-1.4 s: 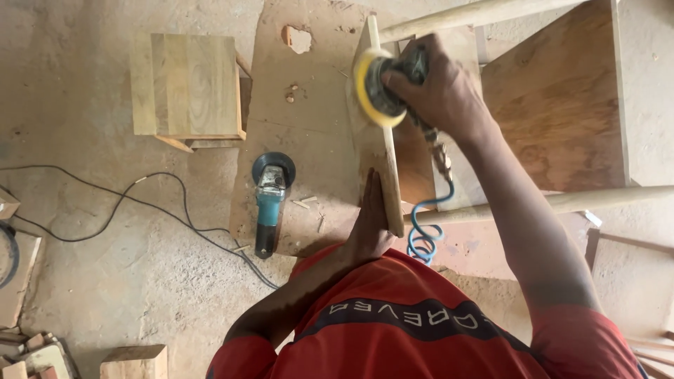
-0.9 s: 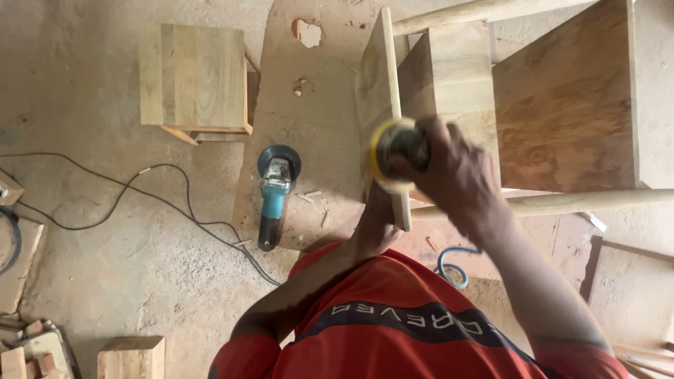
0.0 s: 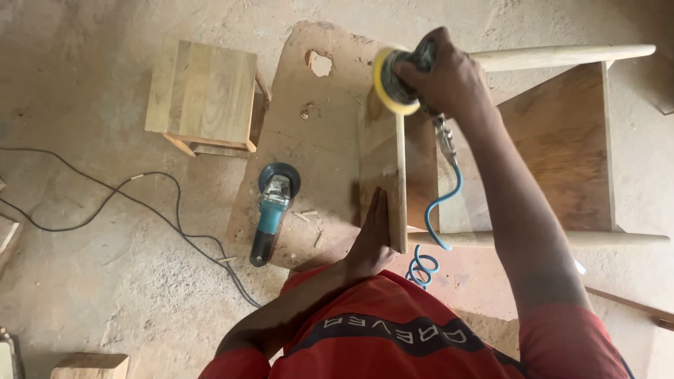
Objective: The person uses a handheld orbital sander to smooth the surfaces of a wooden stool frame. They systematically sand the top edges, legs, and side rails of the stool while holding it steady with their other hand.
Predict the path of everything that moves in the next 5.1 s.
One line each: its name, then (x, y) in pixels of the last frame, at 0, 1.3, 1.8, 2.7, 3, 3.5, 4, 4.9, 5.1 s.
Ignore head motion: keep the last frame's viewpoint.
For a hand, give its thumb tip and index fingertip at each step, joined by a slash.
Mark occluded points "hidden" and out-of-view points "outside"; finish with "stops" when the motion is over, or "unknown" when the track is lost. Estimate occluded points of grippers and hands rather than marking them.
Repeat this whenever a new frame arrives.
orbital sander with yellow pad: (403, 78) (387, 152) (402, 156) (396, 183) (388, 176) (395, 200) (378, 82) (373, 100) (379, 75)
wooden stool frame with round legs: (495, 153) (475, 151) (475, 151) (475, 151) (475, 151) (475, 151) (476, 153) (486, 159) (482, 160)
left hand: (398, 235)/(389, 202) (417, 367)/(432, 355) outside (411, 318)/(414, 307) (395, 300)/(395, 290) (399, 249)/(378, 210) (384, 239)/(379, 213) (381, 240)/(373, 207) (380, 236)/(372, 204)
right hand: (400, 71)/(428, 51) (384, 156)/(406, 128) (403, 165)/(420, 144) (392, 189)/(416, 159) (388, 187)/(408, 153) (388, 207)/(411, 169) (367, 80)/(395, 48) (367, 99)/(384, 71) (376, 78)/(401, 50)

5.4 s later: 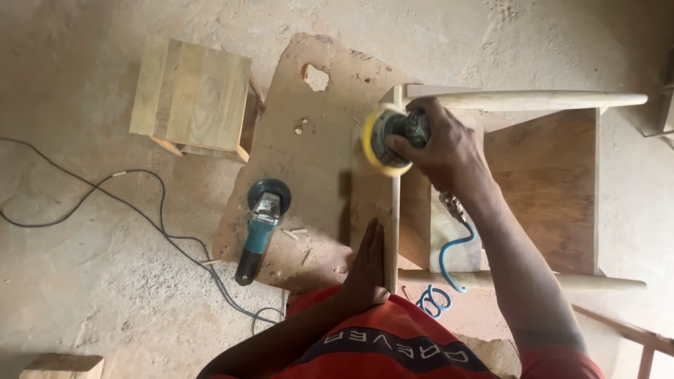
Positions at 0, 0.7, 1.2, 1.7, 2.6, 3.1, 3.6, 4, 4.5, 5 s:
orbital sander with yellow pad: (394, 136) (392, 171) (395, 134) (410, 86) (396, 219) (392, 191) (500, 236) (435, 242) (599, 267) (586, 278)
wooden stool frame with round legs: (490, 189) (480, 163) (484, 169) (484, 178) (497, 182) (497, 182) (497, 182) (497, 182) (504, 180) (505, 199)
left hand: (386, 242)/(379, 211) (381, 244)/(383, 211) (382, 243)/(378, 212) (384, 247)/(379, 217) (335, 238)/(336, 213) unknown
right hand: (396, 136)/(416, 106) (395, 174)/(418, 152) (399, 135)/(417, 117) (415, 71)/(428, 63) (389, 229)/(419, 199) (388, 201)/(416, 173) (477, 247)/(517, 229) (424, 256)/(453, 239) (583, 264)/(628, 268) (573, 278)/(615, 273)

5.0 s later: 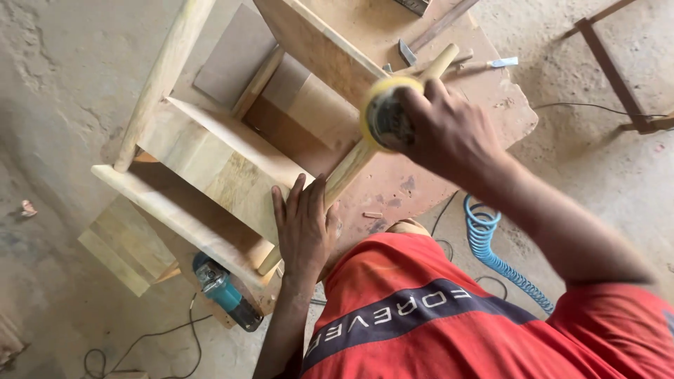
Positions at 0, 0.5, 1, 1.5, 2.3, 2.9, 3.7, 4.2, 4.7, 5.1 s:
orbital sander with yellow pad: (393, 116) (401, 109) (442, 60) (342, 57) outside (274, 7) outside (271, 5) (307, 33) (337, 56)
wooden stool frame with round legs: (258, 142) (248, 131) (243, 144) (240, 137) (238, 133) (230, 129) (243, 140) (237, 128) (232, 129) (232, 132)
left hand: (336, 205)/(320, 177) (336, 203)/(316, 180) (340, 199)/(307, 193) (331, 201)/(303, 192) (336, 202)/(306, 195) (329, 196)/(300, 193) (337, 199)/(306, 194) (327, 197)/(299, 190) (321, 193)/(297, 192) (314, 192)/(297, 192)
right hand: (386, 127)/(409, 83) (403, 127)/(412, 79) (437, 82)/(460, 31) (356, 67)/(334, 24) outside (284, 18)/outside (259, 6)/outside (268, 13)/outside unknown

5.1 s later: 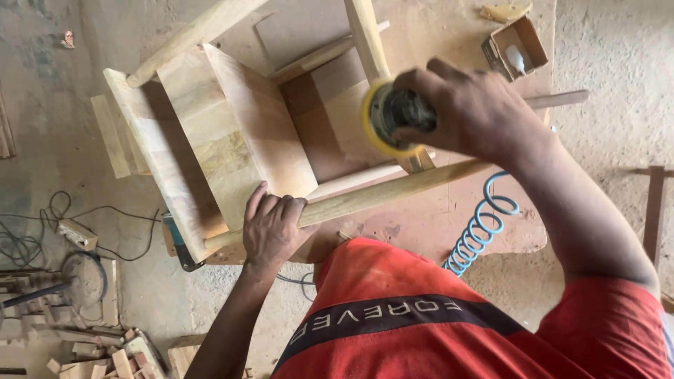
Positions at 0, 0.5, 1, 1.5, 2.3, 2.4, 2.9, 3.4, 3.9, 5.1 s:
orbital sander with yellow pad: (400, 116) (389, 139) (408, 133) (422, 72) outside outside (381, 21) outside (371, 30) (387, 141)
wooden stool frame with round legs: (269, 124) (274, 129) (274, 128) (283, 121) (287, 127) (286, 127) (286, 130) (287, 131) (287, 129) hidden
left hand: (318, 210)/(301, 204) (322, 213)/(302, 206) (324, 213)/(302, 203) (328, 215)/(305, 208) (332, 213)/(306, 209) (329, 213)/(307, 208) (333, 219)/(309, 210) (330, 219)/(306, 212) (332, 224)/(312, 209) unknown
right hand: (405, 133)/(406, 84) (390, 154)/(385, 111) (414, 151)/(407, 104) (423, 92)/(427, 32) outside outside (382, 26)/outside outside (368, 40)/outside (390, 153)/(383, 106)

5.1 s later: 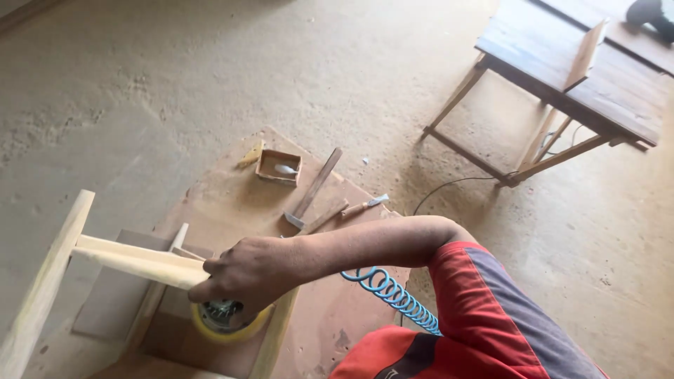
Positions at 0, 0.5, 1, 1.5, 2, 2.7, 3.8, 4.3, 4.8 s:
orbital sander with yellow pad: (226, 312) (232, 310) (239, 292) (255, 251) (247, 284) (119, 253) (113, 242) (178, 291) (211, 317)
wooden stool frame with round legs: hidden hidden hidden (160, 378) outside (164, 378) outside outside outside
right hand: (239, 314)/(198, 298) (242, 323)/(207, 294) (246, 306)/(213, 277) (279, 258)/(245, 237) (281, 289)/(233, 275) (127, 258)/(98, 233) (123, 244)/(103, 224) (192, 298)/(166, 265) (220, 327)/(193, 292)

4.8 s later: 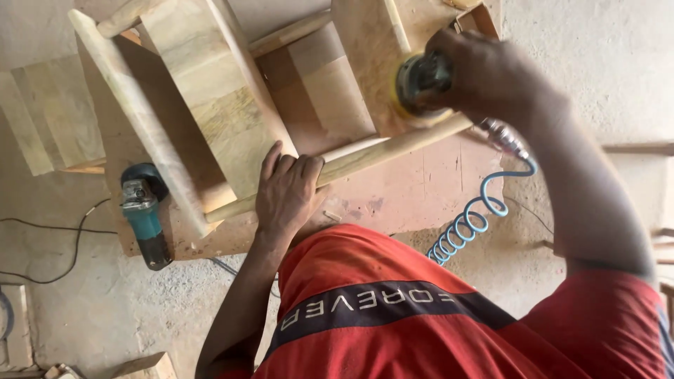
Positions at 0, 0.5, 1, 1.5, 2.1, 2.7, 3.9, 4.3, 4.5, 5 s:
orbital sander with yellow pad: (423, 82) (390, 134) (443, 125) (363, 156) (496, 134) (396, 147) (528, 122) (539, 188) (552, 177) (569, 197)
wooden stool frame with round legs: (263, 89) (265, 101) (278, 95) (274, 96) (289, 97) (312, 94) (301, 85) (340, 135) (347, 150) (322, 109)
left hand: (329, 184)/(315, 164) (316, 190)/(315, 157) (294, 200)/(293, 162) (285, 202)/(290, 171) (285, 205)/(294, 186) (302, 208)/(308, 188) outside (303, 63)/(262, 31) (331, 84)/(305, 64) (354, 139)/(329, 106)
right hand: (420, 97)/(437, 47) (383, 158)/(403, 125) (429, 135)/(470, 116) (341, 178)/(386, 148) (479, 137)/(526, 129) (393, 161)/(424, 136) (504, 136)/(552, 113) (543, 188)/(566, 179) (555, 173)/(577, 166) (573, 198)/(595, 190)

